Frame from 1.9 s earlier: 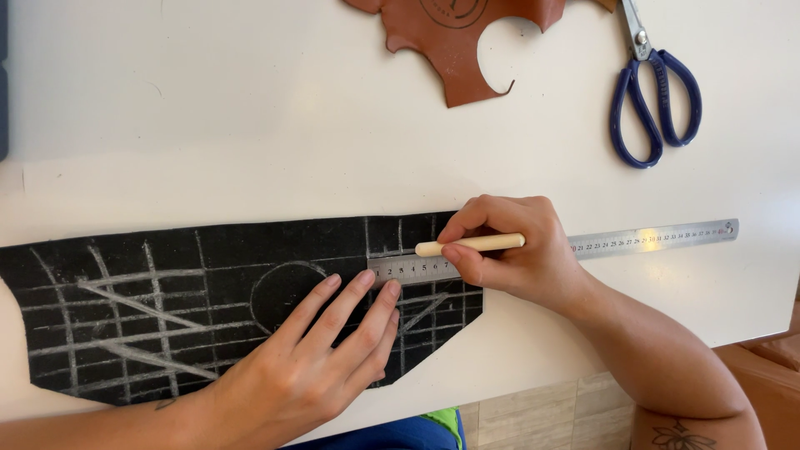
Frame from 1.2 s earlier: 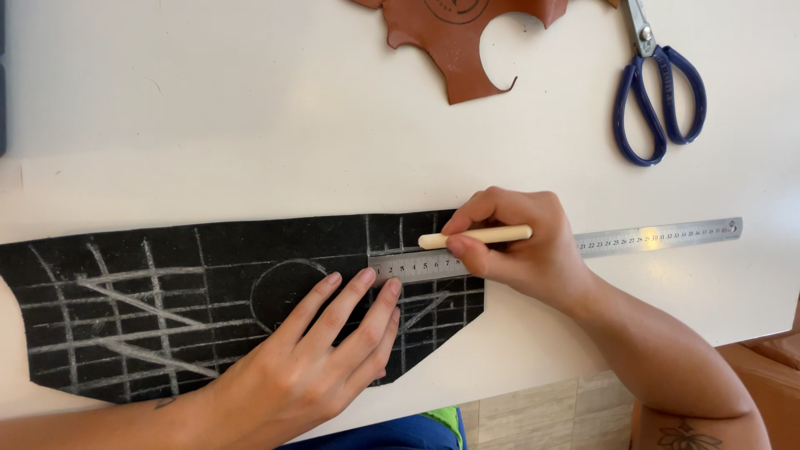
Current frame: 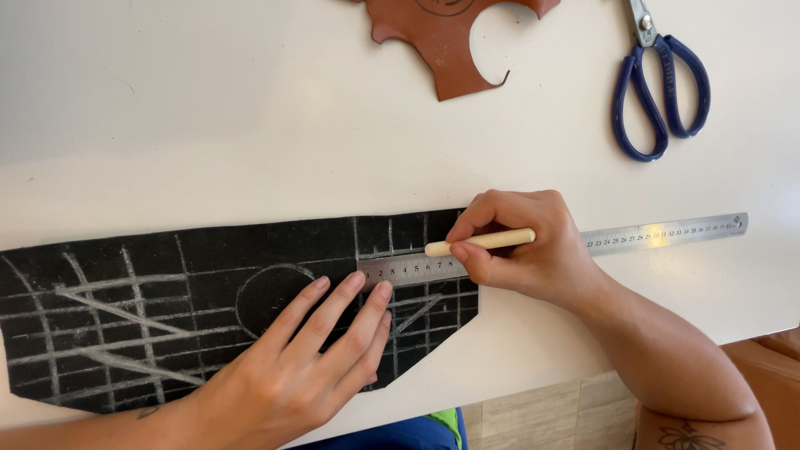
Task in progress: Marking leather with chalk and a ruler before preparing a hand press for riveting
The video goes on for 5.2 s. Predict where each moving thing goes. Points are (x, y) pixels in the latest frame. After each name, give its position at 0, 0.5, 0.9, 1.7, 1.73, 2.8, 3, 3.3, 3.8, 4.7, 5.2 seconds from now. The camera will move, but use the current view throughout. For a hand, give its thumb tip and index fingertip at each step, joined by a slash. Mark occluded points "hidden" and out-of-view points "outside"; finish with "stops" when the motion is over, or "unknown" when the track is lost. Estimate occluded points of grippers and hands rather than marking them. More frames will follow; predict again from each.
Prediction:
white chalk stick: (480, 243) (503, 230) (506, 236) (531, 221) (542, 215) (541, 97) (571, 111) stops
steel ruler: (580, 244) (580, 244) (580, 244) (580, 244) (580, 244) (549, 239) hidden hidden hidden hidden hidden
black chalk-marked leather panel: (250, 304) (250, 304) (250, 304) (250, 304) (250, 304) (300, 309) (321, 297) (240, 305) (255, 286) stops
left hand: (386, 361)/(387, 314) (387, 368)/(387, 316) (392, 369)/(389, 313) (394, 367)/(385, 315) (393, 368)/(385, 316) outside unknown
right hand: (454, 245)/(458, 243) (475, 230)/(479, 232) (479, 235)/(482, 238) (512, 218)/(510, 215) (526, 210)/(524, 207) (523, 150)/(523, 113) (483, 175)/(492, 132) (134, 321)/(90, 239) unknown

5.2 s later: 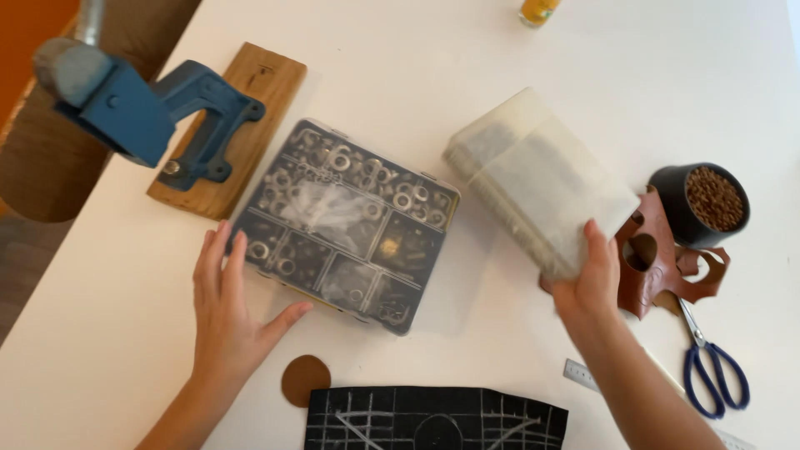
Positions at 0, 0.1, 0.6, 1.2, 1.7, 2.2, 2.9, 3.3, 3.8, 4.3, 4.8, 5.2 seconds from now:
translucent white rivet box: (540, 184) (542, 154) (548, 118) stops
black eyelet organizer case with yellow handle: (345, 225) (343, 227) (368, 238) (387, 236) (383, 233) (383, 233) (383, 233) (383, 233) (385, 235) (420, 137) (427, 128) (427, 128)
blue hand press on wooden base: (206, 115) (206, 115) (206, 115) (206, 115) (206, 115) (206, 115) (206, 115) (206, 115) (206, 115) (206, 115) (206, 115) (267, 184)
slim metal punch die: hidden hidden hidden hidden hidden hidden hidden hidden hidden (520, 312) (513, 281) (514, 284)
small dark metal die: hidden hidden hidden hidden hidden hidden hidden hidden hidden (518, 312) (507, 276) (519, 281)
left hand: (307, 305)/(244, 236) (299, 297)/(234, 226) (304, 308)/(282, 265) (331, 311)/(333, 292) (422, 263)/(435, 252) (429, 246)/(416, 252) (421, 238)/(425, 236) (432, 247)/(432, 247) (392, 316)/(405, 267) (418, 211)/(432, 167) (160, 111)/(17, 99) (300, 221)/(233, 171)
right hand: (591, 221)/(590, 218) (588, 183)/(594, 191) (480, 293)/(484, 257) (437, 318)/(437, 298) (484, 111)/(491, 76) (457, 253)/(459, 266) (479, 263)/(471, 275) (480, 257)/(473, 267) (519, 302)/(531, 300) (510, 315)/(518, 313) (503, 278)/(506, 265) (443, 301)/(455, 271)

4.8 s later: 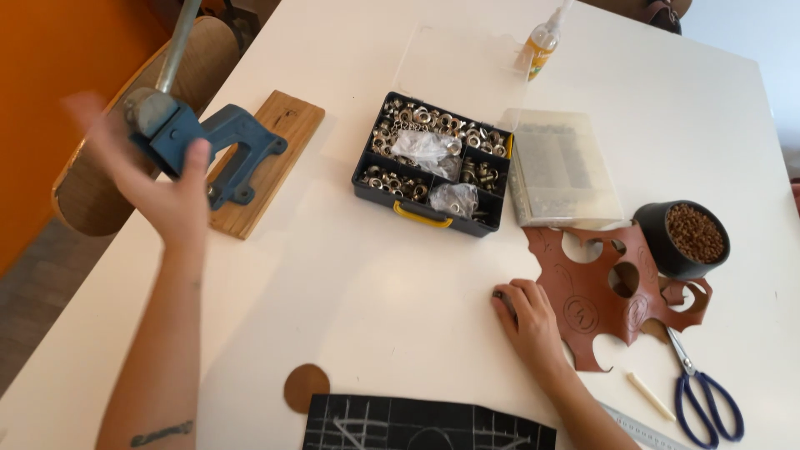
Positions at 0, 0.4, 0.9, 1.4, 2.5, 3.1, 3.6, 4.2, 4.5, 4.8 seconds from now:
blue hand press on wooden base: (235, 148) (288, 209) (403, 295) (417, 312) (416, 327) (423, 332) (424, 339) (424, 349) (426, 349) (427, 355)
shiny round metal die: hidden hidden hidden hidden hidden (463, 372) (467, 377) (527, 314) (533, 316) (538, 318)
left hand: (211, 144)/(111, 133) (316, 236)/(265, 192) (456, 347)/(438, 305) (456, 350)/(431, 309) (456, 366)/(407, 333) (458, 360)/(421, 333) (459, 361)/(421, 334) (456, 362)/(422, 332) (452, 358)/(422, 331) (446, 360)/(424, 325)
right hand: (496, 300)/(499, 288) (439, 317)/(449, 289) (431, 351)/(449, 340) (498, 351)/(493, 332) (450, 382)/(476, 352) (448, 389)/(489, 358) (457, 382)/(486, 357) (519, 310)/(529, 307) (531, 294)/(532, 295) (505, 301)/(506, 298)

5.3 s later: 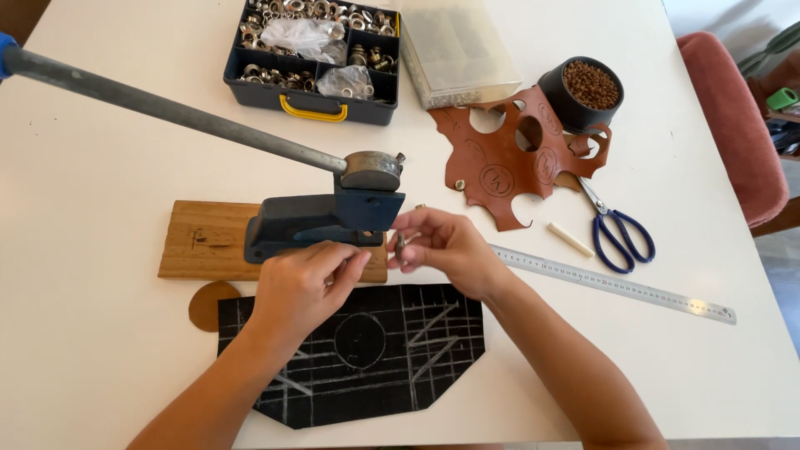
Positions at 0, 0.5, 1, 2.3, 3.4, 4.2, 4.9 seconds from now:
slim metal punch die: (400, 246) (412, 324) (400, 354) hidden hidden hidden hidden
left hand: (365, 258)/(356, 262) (405, 353)/(393, 314) (395, 359)/(388, 340) (363, 239)/(363, 230) (373, 239)/(367, 260) (370, 235)/(368, 249) (371, 257)/(375, 217)
right hand: (401, 252)/(393, 226) (423, 323)/(420, 308) (404, 342)/(404, 333) (370, 226)/(396, 195) (369, 228)/(401, 183) (372, 230)/(406, 181) (366, 278)/(403, 218)

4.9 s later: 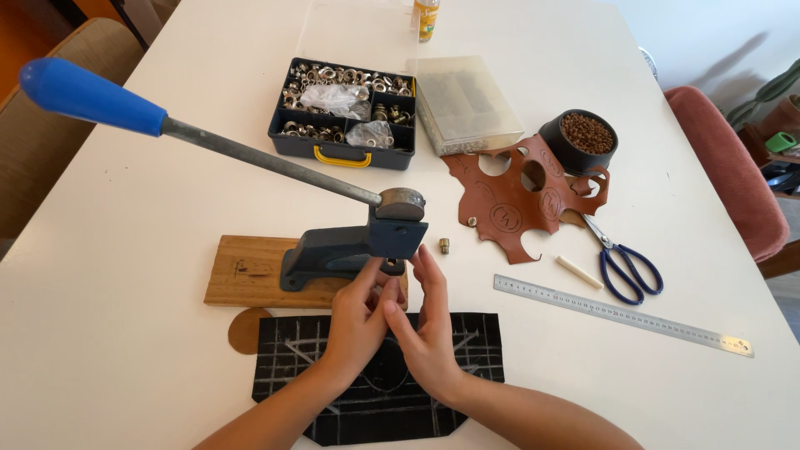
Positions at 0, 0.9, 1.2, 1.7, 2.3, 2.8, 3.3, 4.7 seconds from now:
left hand: (395, 283)/(397, 248) (393, 286)/(396, 260) (391, 284)/(390, 254) (386, 282)/(388, 255) (390, 289)/(397, 269) (389, 298)/(394, 259) (393, 295)/(389, 257) (389, 288)/(384, 256)
right hand: (391, 300)/(423, 247) (396, 309)/(433, 251) (397, 306)/(432, 250) (399, 309)/(430, 251) (392, 318)/(426, 256) (391, 313)/(430, 254) (391, 313)/(430, 252) (397, 307)/(432, 250)

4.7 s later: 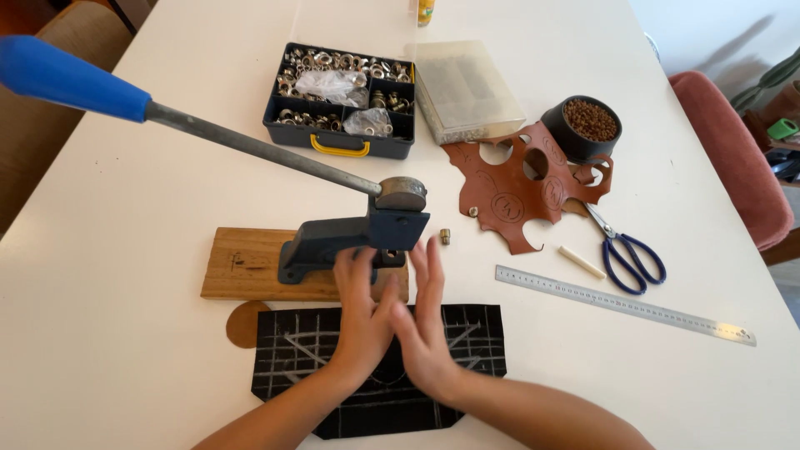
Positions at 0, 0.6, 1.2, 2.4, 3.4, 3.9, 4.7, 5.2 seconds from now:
blue hand press on wooden base: (335, 243) (335, 243) (335, 243) (349, 241) (347, 252) (351, 242) stops
shiny round metal die: (474, 211) (474, 211) (474, 211) hidden (399, 125) hidden hidden hidden
left hand: (390, 278)/(385, 246) (398, 284)/(394, 246) (393, 283)/(383, 251) (342, 220)/(346, 213) (325, 243)/(324, 233) (332, 231)/(339, 214) stops
right hand: (398, 298)/(434, 239) (397, 299)/(433, 238) (405, 280)/(435, 225) (464, 222)/(463, 217) (398, 132)/(401, 125) (408, 214)/(410, 209) (383, 266)/(391, 249) (389, 256)/(392, 244)

